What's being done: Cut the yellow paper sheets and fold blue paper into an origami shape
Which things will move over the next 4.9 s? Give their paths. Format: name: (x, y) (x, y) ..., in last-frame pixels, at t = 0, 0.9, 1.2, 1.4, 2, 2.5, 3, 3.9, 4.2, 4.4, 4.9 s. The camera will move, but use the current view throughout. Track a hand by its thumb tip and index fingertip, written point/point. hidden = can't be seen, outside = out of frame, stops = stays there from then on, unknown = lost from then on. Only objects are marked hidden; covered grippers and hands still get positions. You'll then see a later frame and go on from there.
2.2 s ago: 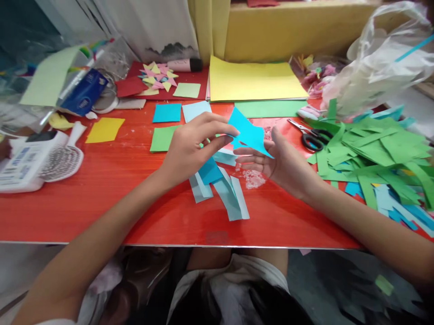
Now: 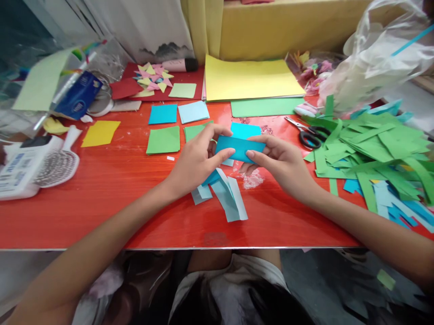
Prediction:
blue paper square: (240, 150) (241, 152) (238, 159) (237, 161) (238, 183) (237, 170) (242, 168) (240, 168) (240, 168) (240, 169) (240, 175)
left hand: (234, 151)/(230, 139) (234, 153)/(230, 140) (234, 157)/(233, 154) (235, 158)/(230, 161) (239, 161)/(234, 165) (232, 149)/(228, 154) (235, 153)/(231, 154) (236, 153)/(228, 161) (235, 153)/(227, 161) (236, 153)/(227, 164) (237, 151)/(232, 161)
right hand: (246, 152)/(245, 145) (246, 153)/(246, 145) (243, 157)/(241, 144) (245, 155)/(243, 141) (241, 166)/(236, 149) (243, 157)/(242, 166) (244, 154)/(247, 164) (244, 155)/(244, 165) (244, 155)/(242, 164) (243, 156)/(245, 166) (240, 162)/(245, 174)

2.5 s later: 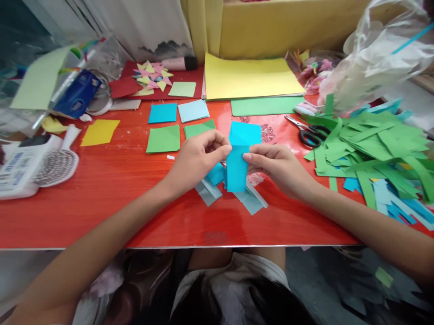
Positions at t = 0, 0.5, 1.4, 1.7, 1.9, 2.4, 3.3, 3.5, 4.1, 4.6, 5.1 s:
blue paper square: (237, 169) (242, 166) (241, 167) (240, 167) (241, 167) (240, 173) (240, 166) (236, 172) (228, 178) (223, 163) (200, 154)
left hand: (232, 148)/(228, 153) (235, 152)/(231, 153) (236, 152)/(228, 160) (236, 152)/(228, 160) (237, 152)/(228, 163) (238, 149)/(232, 159) (238, 152)/(221, 167) (242, 157)/(234, 158) (236, 151)/(229, 161) (220, 121)/(214, 139) (200, 126)/(190, 139)
right hand: (243, 155)/(243, 164) (245, 152)/(248, 162) (244, 153)/(245, 164) (244, 153)/(243, 163) (244, 155)/(246, 165) (241, 161)/(245, 172) (236, 167)/(241, 176) (233, 174)/(238, 183) (233, 174)/(238, 189) (237, 173)/(248, 191) (254, 141)/(249, 138)

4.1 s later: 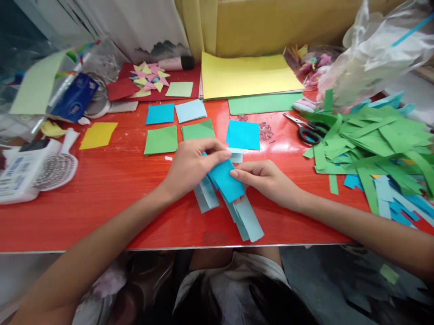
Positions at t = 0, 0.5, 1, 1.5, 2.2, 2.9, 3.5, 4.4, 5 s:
blue paper square: (225, 178) (220, 163) (197, 155) (197, 164) (197, 164) hidden hidden hidden hidden
blue paper square: (243, 135) (243, 135) (243, 135) (242, 135) (234, 151) (246, 149) (240, 146) (241, 146) (240, 149)
left hand: (232, 151)/(226, 161) (215, 121)/(210, 139) (196, 126)/(187, 140) (187, 104)/(190, 136) (217, 146)/(233, 137) (233, 170)/(240, 158) (231, 148)/(228, 141) (237, 159)/(239, 138) (237, 161)/(241, 141)
right hand: (230, 174)/(235, 189) (233, 173)/(245, 190) (251, 140)/(246, 137) (247, 148)/(246, 134) (245, 155)/(236, 146) (257, 136)/(244, 133) (248, 151)/(240, 144) (247, 149)/(245, 146) (245, 151)/(243, 146)

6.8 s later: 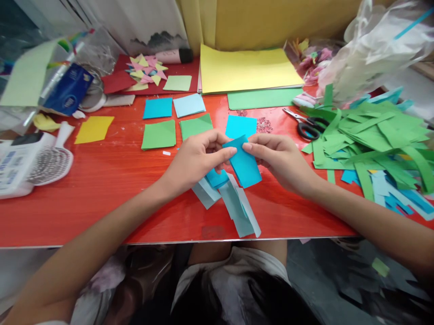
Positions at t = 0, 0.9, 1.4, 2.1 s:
left hand: (240, 151)/(231, 151) (235, 151)/(233, 143) (235, 152)/(236, 145) (235, 154)/(236, 148)
right hand: (242, 145)/(246, 156) (250, 137)/(242, 155) (249, 138)/(246, 158) (245, 141)/(243, 156)

